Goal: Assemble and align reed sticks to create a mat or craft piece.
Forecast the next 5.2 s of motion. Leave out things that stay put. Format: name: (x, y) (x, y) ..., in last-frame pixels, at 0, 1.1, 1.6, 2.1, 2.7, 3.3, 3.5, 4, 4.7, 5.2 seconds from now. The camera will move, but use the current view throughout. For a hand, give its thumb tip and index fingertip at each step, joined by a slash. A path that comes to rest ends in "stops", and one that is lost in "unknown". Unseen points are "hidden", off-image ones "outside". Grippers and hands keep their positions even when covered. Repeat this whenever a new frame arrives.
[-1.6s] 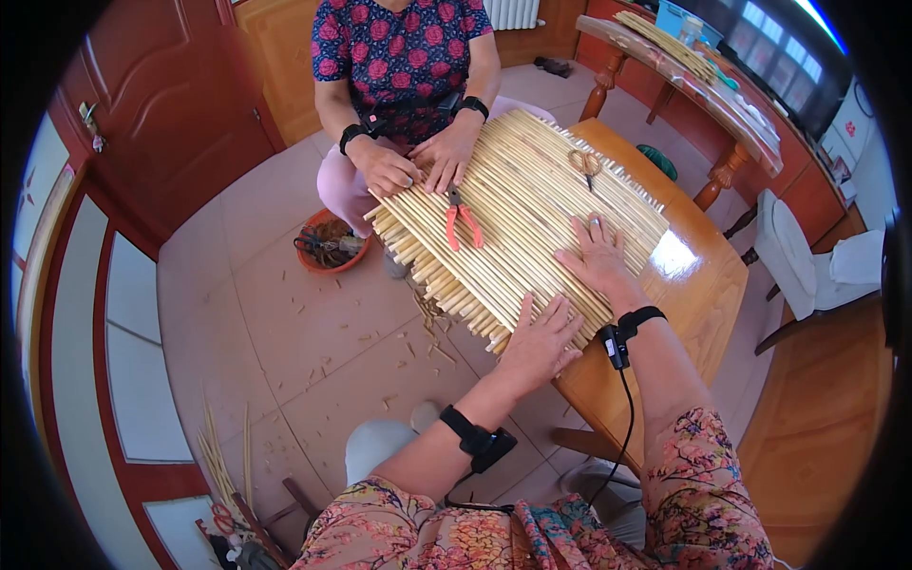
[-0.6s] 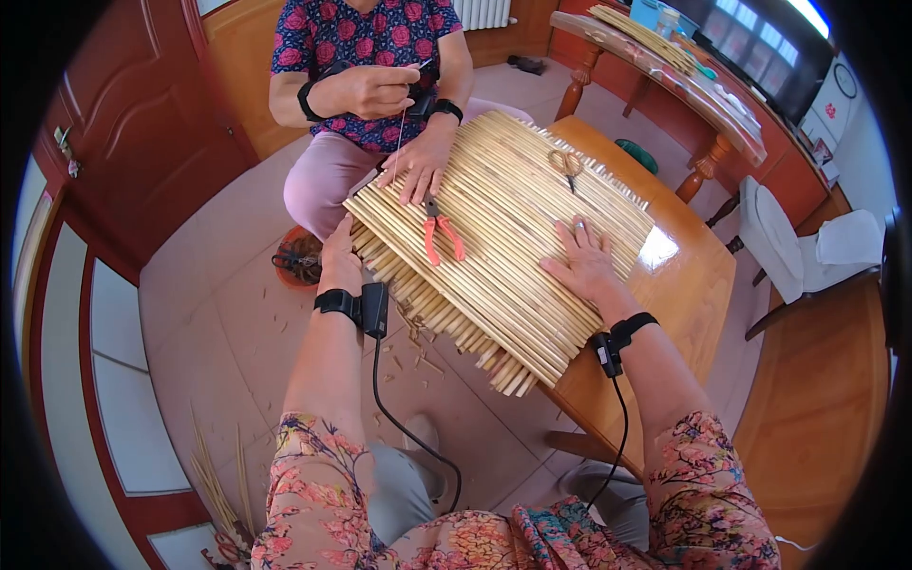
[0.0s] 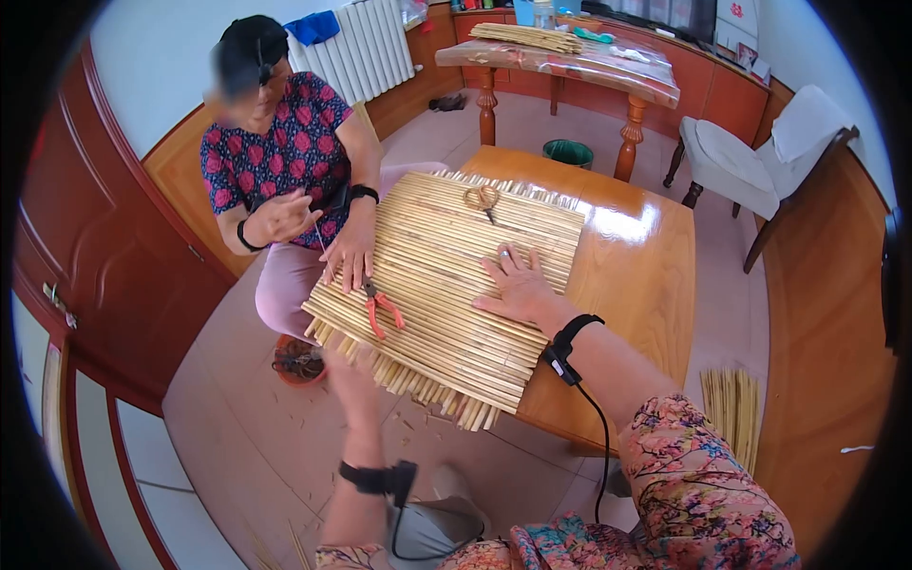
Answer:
left hand: (366, 344)/(346, 328) (516, 399)/(479, 346) (512, 415)/(485, 356) (499, 421)/(485, 358) stops

